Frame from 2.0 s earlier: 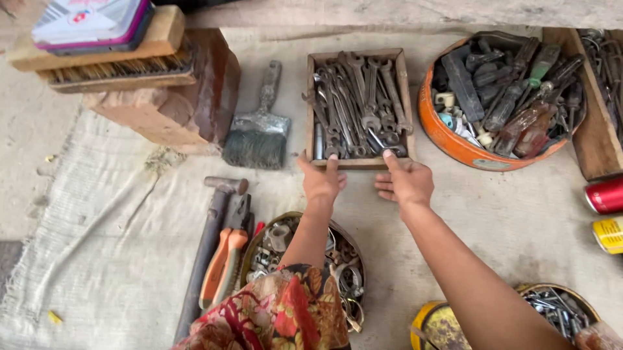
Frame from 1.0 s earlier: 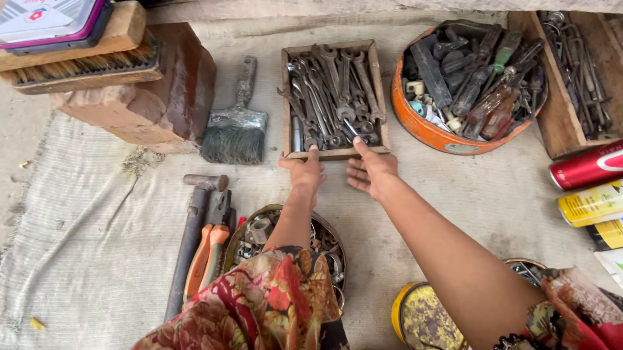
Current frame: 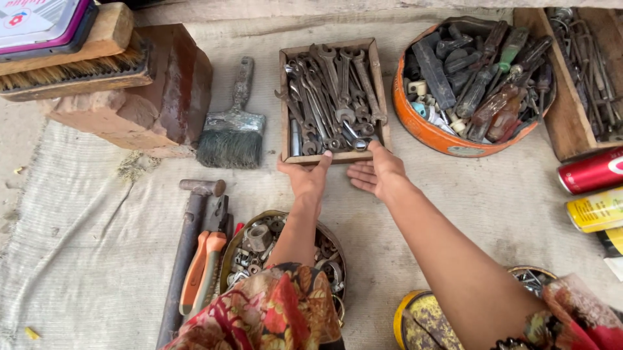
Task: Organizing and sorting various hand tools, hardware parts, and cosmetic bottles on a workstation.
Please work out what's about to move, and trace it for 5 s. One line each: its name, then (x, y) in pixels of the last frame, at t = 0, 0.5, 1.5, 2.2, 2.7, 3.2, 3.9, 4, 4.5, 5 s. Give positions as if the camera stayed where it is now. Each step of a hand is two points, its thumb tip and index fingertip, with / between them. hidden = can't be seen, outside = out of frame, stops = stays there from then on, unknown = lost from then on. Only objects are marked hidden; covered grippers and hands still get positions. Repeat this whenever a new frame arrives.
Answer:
wooden tray of wrenches: (333, 100) (352, 97) (354, 112) stops
large round tin of metal rings and fittings: (282, 269) (282, 269) (282, 269) (282, 269) (282, 269) (301, 267) (299, 279) (295, 278) (293, 278) (301, 270)
left hand: (331, 156)/(288, 154) (356, 159)/(302, 151) (355, 175)/(305, 164) (407, 278)/(385, 265) (367, 307)/(362, 301) (306, 334)/(320, 338) (271, 311)/(271, 324) (265, 310)/(268, 320) (256, 316)/(257, 332) (267, 310)/(270, 311)
right hand: (375, 141)/(362, 160) (394, 139)/(381, 152) (455, 174)/(440, 179) (508, 299)/(500, 299) (379, 297)/(379, 295) (340, 311)/(353, 328) (335, 318)/(358, 317) (330, 321)/(365, 318) (275, 308)/(278, 274) (350, 321)/(370, 306)

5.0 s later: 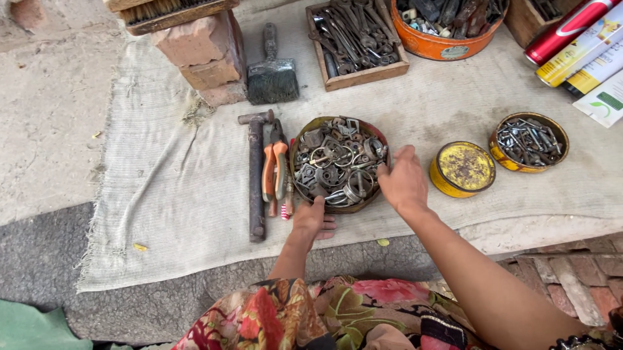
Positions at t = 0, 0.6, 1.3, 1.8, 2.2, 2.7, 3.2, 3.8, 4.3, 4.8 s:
large round tin of metal rings and fittings: (340, 163) (344, 161) (422, 97) (457, 82) (459, 79) (458, 78) (464, 80) (481, 82) (481, 82) (482, 77)
small open yellow tin of screws: (530, 142) (530, 142) (530, 142) (530, 142) (530, 142) (526, 148) (500, 135) (354, 141) (329, 145) (329, 145)
left hand: (320, 194)/(320, 207) (325, 192)/(301, 186) (394, 121)/(378, 127) (429, 101)/(404, 107) (427, 101)/(403, 107) (426, 104)/(405, 107) (415, 107)/(401, 118) (330, 129)/(329, 137) (358, 109)/(341, 104) (424, 115)/(398, 109)
right hand: (387, 166)/(399, 154) (387, 173)/(389, 157) (469, 105)/(465, 91) (499, 89)/(503, 78) (518, 95)/(516, 96) (538, 132)/(525, 127) (522, 119)/(515, 112) (391, 114)/(392, 110) (466, 112)/(462, 118) (465, 123)/(478, 133)

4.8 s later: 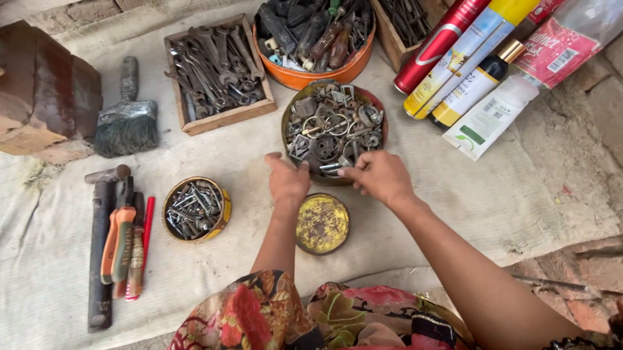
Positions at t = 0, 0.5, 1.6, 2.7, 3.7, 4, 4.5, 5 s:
large round tin of metal rings and fittings: (334, 130) (334, 125) (333, 128) (338, 128) (331, 127) (351, 121) stops
left hand: (306, 159)/(278, 153) (302, 162)/(282, 153) (308, 161)/(289, 154) (314, 161)/(286, 156) (296, 156)/(266, 143) (334, 156)/(304, 154) (325, 160)/(293, 147) (329, 161)/(300, 151)
right hand: (339, 172)/(356, 181) (333, 172)/(356, 174) (335, 131)/(337, 125) (354, 148)/(351, 143) (365, 153)/(381, 142) (395, 137)/(404, 121) (381, 144)/(392, 136) (388, 141)/(398, 136)

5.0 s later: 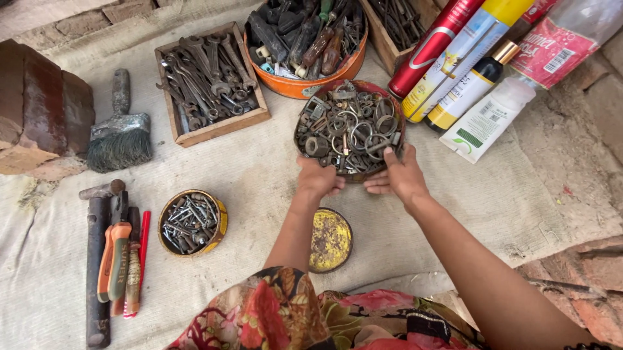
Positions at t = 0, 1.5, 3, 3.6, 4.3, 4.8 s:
small open yellow tin of screws: (192, 223) (192, 223) (201, 214) (196, 226) (232, 237) (261, 144)
yellow tin with rusty lid: (328, 240) (280, 221) (270, 139) (271, 151) (196, 171) (196, 171)
left hand: (330, 169)/(300, 159) (254, 222)/(248, 212) (179, 219)/(173, 217) (181, 237)/(175, 217) (219, 250)/(216, 230) (263, 164)/(247, 161)
right hand: (389, 149)/(399, 143) (305, 223)/(315, 204) (261, 171)/(259, 179) (287, 160)/(280, 176) (254, 203)/(276, 200) (268, 161)/(291, 146)

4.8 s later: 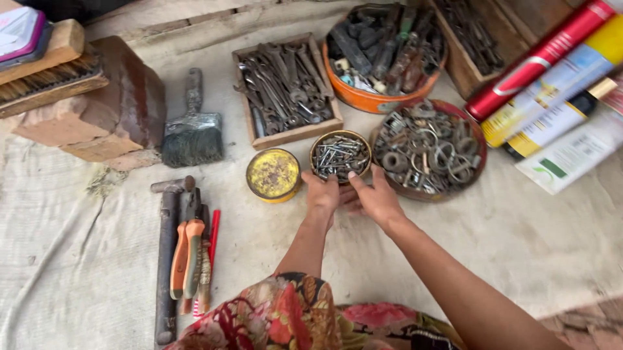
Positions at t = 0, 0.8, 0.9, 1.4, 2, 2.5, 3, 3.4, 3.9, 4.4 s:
yellow tin with rusty lid: (274, 175) (282, 168) (286, 165) (294, 169) stops
pliers with orange and grey handles: (189, 242) (189, 242) (189, 242) (189, 242) (192, 243) (190, 242) (346, 242) (476, 252) (496, 243) (396, 242)
left hand: (332, 177)/(312, 172) (291, 181)/(311, 189) (293, 179)/(308, 190) (232, 212)/(215, 204) (219, 268)/(174, 260) (209, 248)/(185, 260) (354, 267)/(322, 240) (463, 287)/(443, 241) (470, 273)/(438, 235) (368, 271)/(343, 232)
right hand: (349, 176)/(366, 163) (351, 187)/(357, 185) (347, 192)/(354, 190) (313, 230)/(312, 230) (293, 264)/(307, 257) (293, 266)/(303, 261) (363, 235)/(355, 245) (473, 241)/(458, 236) (486, 245)/(478, 235) (394, 244)/(388, 230)

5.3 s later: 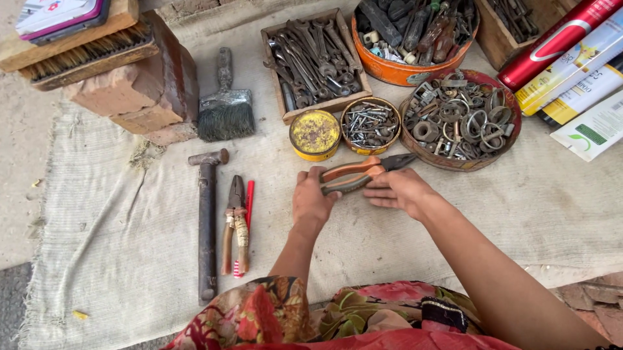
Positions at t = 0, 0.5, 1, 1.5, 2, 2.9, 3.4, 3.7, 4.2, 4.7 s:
pliers with orange and grey handles: (364, 170) (369, 191) (369, 191) (369, 191) (369, 191) (369, 191) (369, 191) (369, 191) (369, 191) (360, 189)
rusty pliers with wrapped brown handles: (237, 222) (237, 222) (253, 223) (255, 216) (326, 220) (413, 172) (388, 171) (386, 176) (364, 177) (361, 175)
left hand: (339, 197)/(322, 170) (315, 212)/(303, 198) (269, 258)/(242, 252) (271, 232)/(268, 241) (309, 229)/(303, 215) (327, 179)/(331, 188) (319, 185)/(337, 195) (324, 190)/(330, 198) (337, 202)/(305, 171) (343, 198)/(319, 171)
right hand: (376, 177)/(370, 177) (389, 197)/(384, 197) (357, 241)/(354, 239) (353, 233)/(345, 232) (353, 196)/(345, 202) (402, 189)/(415, 157) (390, 192)/(386, 160) (396, 188)/(387, 158) (370, 183)/(354, 164) (372, 185)/(355, 165)

